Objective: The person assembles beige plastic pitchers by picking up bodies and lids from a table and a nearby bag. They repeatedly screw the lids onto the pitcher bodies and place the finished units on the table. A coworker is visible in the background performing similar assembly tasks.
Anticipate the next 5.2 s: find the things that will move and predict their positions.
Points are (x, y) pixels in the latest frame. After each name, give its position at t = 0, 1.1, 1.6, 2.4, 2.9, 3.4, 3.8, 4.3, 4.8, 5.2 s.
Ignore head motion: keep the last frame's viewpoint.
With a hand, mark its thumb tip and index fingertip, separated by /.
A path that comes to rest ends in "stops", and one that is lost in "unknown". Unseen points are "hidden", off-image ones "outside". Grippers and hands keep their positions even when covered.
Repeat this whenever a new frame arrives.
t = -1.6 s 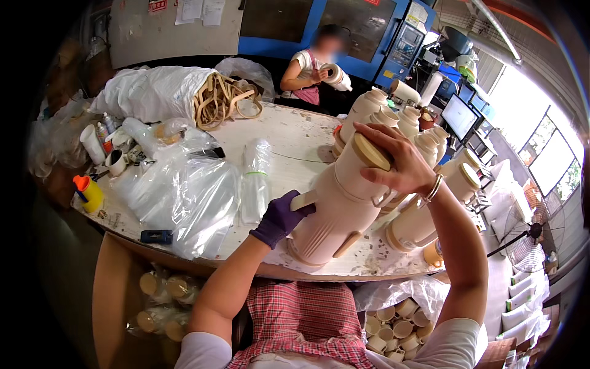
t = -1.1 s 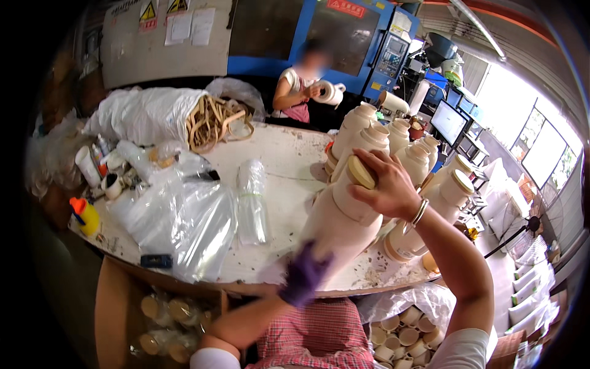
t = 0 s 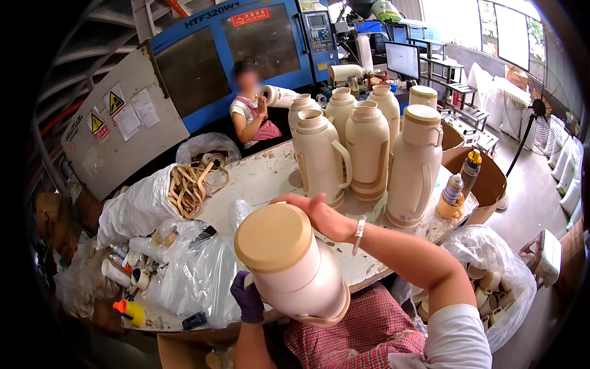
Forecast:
beige plastic pitcher body: (309, 288) (382, 214) (395, 194) (390, 198) stops
beige cup lid with tan top: (277, 244) (400, 157) (401, 141) (394, 138) stops
beige plastic pitcher body: (319, 159) (319, 159) (319, 159) (310, 156) (311, 165) (307, 217) stops
beige cup lid with tan top: hidden hidden hidden hidden hidden hidden hidden hidden (394, 290) (365, 285)
left hand: (254, 275)/(253, 278) (376, 277)/(380, 264) outside (302, 296)/(300, 286) (306, 299)/(304, 287) (298, 288)/(283, 277) (345, 291)/(344, 288) (347, 280)/(346, 277) (378, 287)/(380, 281) (370, 307)/(364, 292)
right hand: (312, 195)/(270, 204) (382, 183)/(404, 167) (382, 248)/(372, 230) (322, 183)/(346, 177) (307, 210)/(317, 187) (322, 285)/(328, 258) (454, 298)/(466, 291) (444, 315)/(447, 308) (424, 280)/(392, 282) (385, 287)/(374, 255)

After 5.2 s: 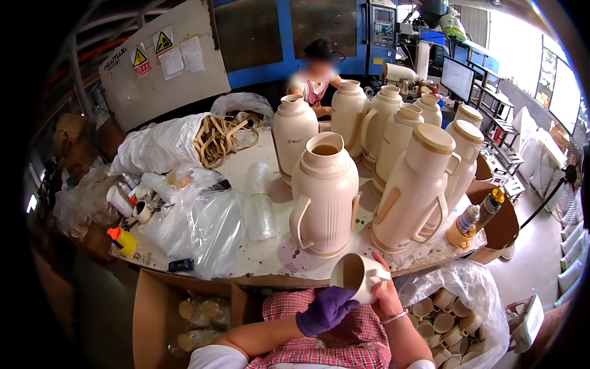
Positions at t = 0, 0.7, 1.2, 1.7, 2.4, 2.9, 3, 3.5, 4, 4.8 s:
beige plastic pitcher body: (324, 198) (315, 216) (308, 218) (320, 220) (301, 241) (297, 206) (290, 200) (288, 170) stops
beige cup lid with tan top: (360, 279) (314, 160) (307, 165) (335, 164) (299, 192) (300, 151) (289, 150) (280, 121) stops
beige plastic pitcher body: (396, 146) (396, 146) (396, 146) (396, 146) (396, 146) (396, 146) (396, 146) (396, 146) (390, 154) (339, 236)
left hand: (356, 303)/(355, 287) (296, 222)/(286, 188) (298, 223)/(286, 185) (318, 250)/(288, 216) (279, 254)/(259, 227) (344, 241)/(322, 209) (328, 229)/(300, 199) (293, 241)/(279, 221) (299, 262)/(296, 251) (299, 239)/(286, 219)
right hand: (377, 287)/(377, 254) (318, 196)/(291, 134) (307, 197)/(282, 141) (296, 153)/(323, 135) (311, 223)/(321, 147) (285, 183)/(328, 137) (284, 184)/(316, 137) (332, 167)/(342, 144) (386, 116)/(391, 115) (380, 205)/(366, 180)

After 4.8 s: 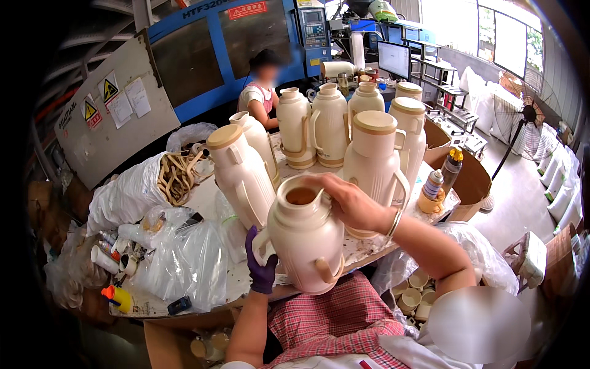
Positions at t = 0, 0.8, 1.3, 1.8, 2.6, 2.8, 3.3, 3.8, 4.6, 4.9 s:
beige plastic pitcher body: (306, 235) (247, 245) (259, 241) (252, 239) stops
beige cup lid with tan top: hidden hidden hidden hidden (372, 312) (380, 307) (332, 292) (320, 294) (313, 298) (312, 282)
left hand: (275, 251)/(257, 236) (222, 286)/(225, 295) (250, 286)/(247, 281) (120, 310)/(121, 300) outside outside (324, 314)/(326, 297) (311, 321)/(313, 312) (295, 286)/(307, 277) (306, 296)/(305, 282)
right hand: (335, 197)/(314, 178) (399, 322)/(404, 323) (446, 312)/(449, 311) (452, 300)/(460, 295) (371, 312)/(376, 290) (374, 317)/(382, 283) (342, 316)/(351, 250) (334, 256)/(307, 278) (331, 319)/(312, 268) (321, 276)/(325, 248)

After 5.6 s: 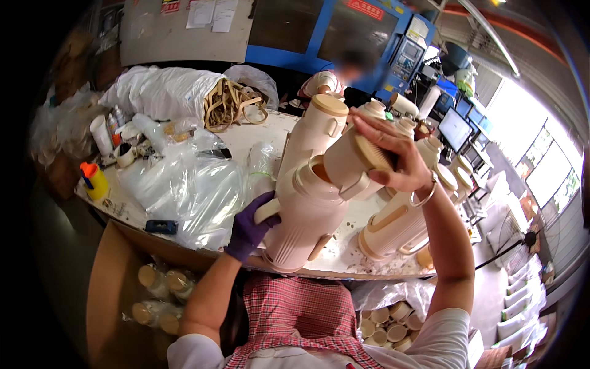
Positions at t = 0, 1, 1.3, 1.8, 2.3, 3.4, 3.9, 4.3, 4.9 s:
beige plastic pitcher body: (395, 226) (395, 226) (395, 226) (395, 226) (395, 226) (432, 232) (436, 216) stops
beige cup lid with tan top: (440, 183) (440, 183) (440, 183) (440, 183) (440, 183) (460, 200) (466, 194) stops
beige plastic pitcher body: (304, 214) (311, 224) (315, 239) (338, 231) (325, 212) (410, 216) (408, 182) stops
beige cup lid with tan top: (358, 163) (340, 174) (327, 189) (342, 173) (327, 158) (426, 185) (433, 166) stops
beige plastic pitcher body: (402, 131) (402, 131) (402, 131) (402, 131) (402, 131) (402, 131) (402, 131) (392, 149) (354, 148)
left hand: (282, 220)/(272, 191) (366, 276)/(342, 231) (271, 237)/(267, 210) (353, 274)/(326, 232) (289, 227)/(288, 227) (386, 236)/(376, 211) (323, 253)/(323, 235) stops
right hand: (373, 179)/(359, 121) (322, 158)/(343, 138) (389, 200)/(343, 145) (326, 197)/(376, 161) (426, 240)/(441, 238) (424, 246)/(427, 250) (378, 163)/(388, 161) (367, 145)/(378, 153) (327, 152)/(321, 163)

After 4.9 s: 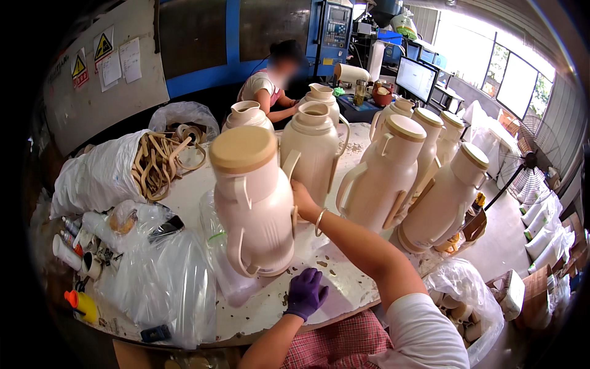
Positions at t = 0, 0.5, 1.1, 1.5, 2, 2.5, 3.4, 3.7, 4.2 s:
beige plastic pitcher body: (309, 159) (295, 160) stops
beige plastic pitcher body: (392, 115) (392, 115) (392, 115) (385, 143) (394, 89) (436, 285) (323, 274) (315, 277) (315, 277)
beige cup lid with tan top: hidden hidden hidden hidden hidden hidden hidden (428, 342) (407, 329)
left hand: (326, 288)/(320, 274) (321, 288)/(317, 274) (322, 295)/(318, 278) (328, 297)/(320, 278) (317, 291)/(312, 277) (289, 319)/(263, 313) (289, 321)/(245, 306) (284, 367)/(258, 353) (388, 349)/(382, 339)
right hand: (278, 178)/(279, 191) (341, 239)/(357, 217) (358, 95)/(368, 90) (386, 104)/(396, 100) (401, 30)/(401, 31) (528, 208)/(524, 173) (410, 347)/(412, 347) (413, 344)/(424, 335) (420, 309)/(385, 314)

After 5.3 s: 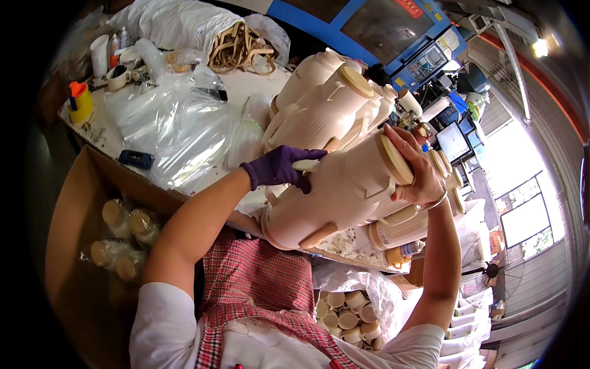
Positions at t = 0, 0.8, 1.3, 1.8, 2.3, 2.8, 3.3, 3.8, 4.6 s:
beige plastic pitcher body: (404, 226) (404, 226) (404, 226) (404, 226) (404, 226) (413, 223) (416, 212) (419, 201) hidden
beige cup lid with tan top: (436, 168) (436, 168) (436, 168) (436, 168) (436, 168) (464, 207) (452, 174) (452, 174) hidden
beige plastic pitcher body: (309, 118) (309, 118) (309, 118) (309, 118) (309, 118) (356, 190) (404, 212) stops
beige cup lid with tan top: (348, 88) (348, 88) (348, 88) (348, 88) (348, 88) (384, 153) (432, 190) (430, 186) hidden
beige plastic pitcher body: (353, 117) (353, 117) (353, 117) (353, 117) (353, 117) (353, 117) (353, 117) (330, 134) (310, 165)
beige plastic pitcher body: (318, 201) (325, 196) (309, 208) (381, 233) (386, 197) (399, 180) stops
beige cup lid with tan top: (380, 164) (372, 159) (370, 171) (435, 205) (427, 173) (433, 157) (433, 157) (433, 157) hidden
left hand: (307, 194)/(325, 155) (340, 249)/(339, 202) (281, 186)/(291, 149) (382, 270)/(384, 237) (298, 133)/(271, 99) (346, 209)/(329, 173) (391, 227)/(389, 198) (316, 137)/(314, 137) (273, 186)/(262, 156)
right hand: (389, 206)/(389, 127) (397, 138)/(395, 141) (381, 199)/(380, 146) (403, 215)/(444, 215) (381, 205)/(422, 198) (400, 235)/(415, 237) (416, 230)/(404, 224) (345, 310)/(344, 311) (342, 307)/(330, 303)

